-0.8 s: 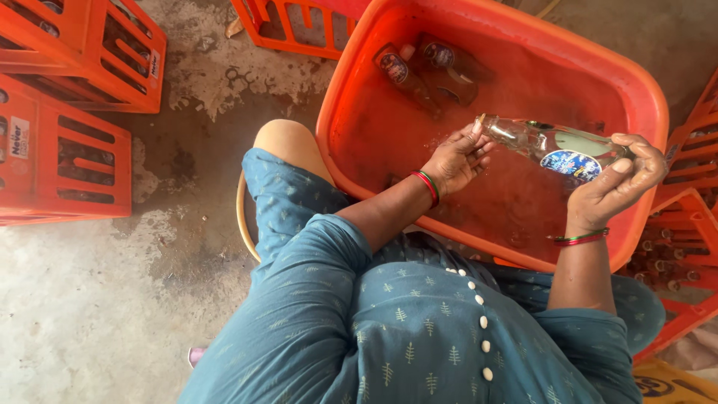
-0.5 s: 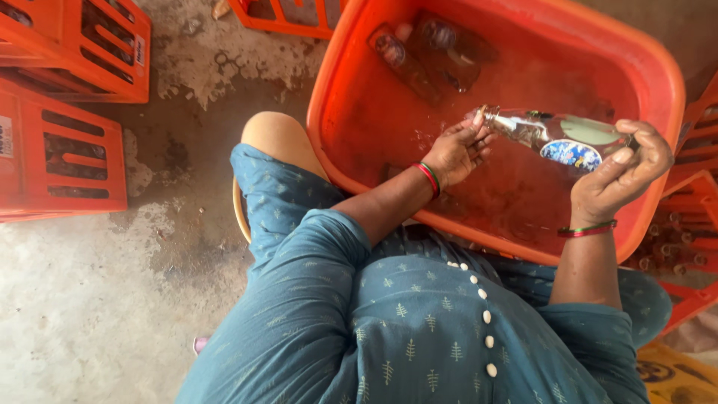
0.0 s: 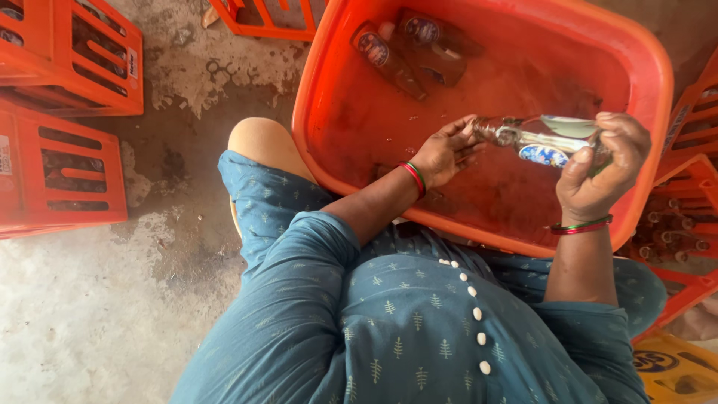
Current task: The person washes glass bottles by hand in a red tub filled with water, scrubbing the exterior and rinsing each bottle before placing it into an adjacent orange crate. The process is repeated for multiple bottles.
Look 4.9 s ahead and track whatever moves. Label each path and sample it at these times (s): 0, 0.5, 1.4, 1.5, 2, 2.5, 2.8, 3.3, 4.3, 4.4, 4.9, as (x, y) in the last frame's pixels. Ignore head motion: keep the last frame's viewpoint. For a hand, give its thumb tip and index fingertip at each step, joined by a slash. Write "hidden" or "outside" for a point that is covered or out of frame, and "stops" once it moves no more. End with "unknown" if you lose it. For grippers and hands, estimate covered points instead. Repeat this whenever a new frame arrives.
clear glass bottle with blue label: (544, 139) (557, 135) (697, 99) (691, 99) (710, 91) (695, 95) (643, 113) (597, 128) outside (686, 261) (601, 265)
left hand: (468, 131)/(472, 119) (480, 122)/(486, 132) (597, 36)/(581, 58) (595, 35)/(572, 62) (550, 69)/(550, 96) (537, 93)/(543, 109) (518, 107)/(531, 117) (508, 104)/(512, 120) (692, 214)/outside (621, 184)/(641, 169) (440, 99)/(438, 89)
right hand: (586, 146)/(607, 131) (622, 131)/(628, 119) outside outside outside outside (705, 138)/outside (627, 157)/(666, 135) outside (696, 254)/outside (590, 259)/(595, 261)

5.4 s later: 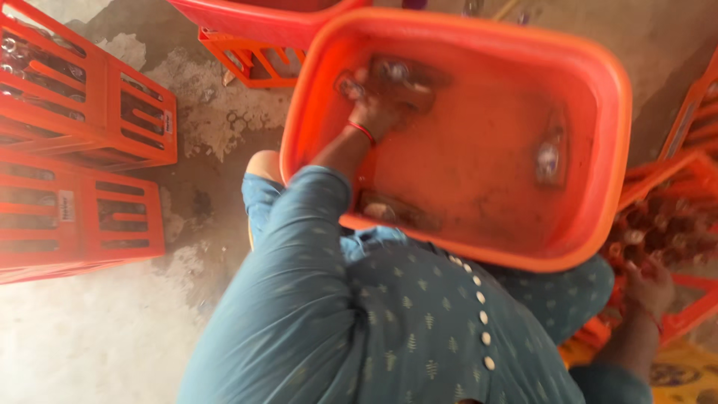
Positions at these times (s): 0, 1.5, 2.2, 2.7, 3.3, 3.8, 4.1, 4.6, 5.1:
clear glass bottle with blue label: (379, 94) (476, 139) (534, 170) (527, 151) (459, 184) (457, 204) (460, 196) (475, 137) (464, 139)
left hand: (386, 109)/(386, 102) (451, 119)/(447, 118) (473, 138)/(475, 131) (473, 119)/(475, 114) (453, 159)/(451, 154) (428, 202)/(432, 189) (431, 202)/(441, 184) (444, 171)/(449, 135) (475, 158)/(460, 98)
right hand: (624, 254)/(645, 245) (535, 146)/(533, 139) (585, 171)/(555, 168) (578, 164)/(551, 163) (509, 156)/(516, 155) (499, 175)/(501, 176) (509, 178)/(510, 176) (507, 177)/(509, 172) (471, 171)/(470, 154)

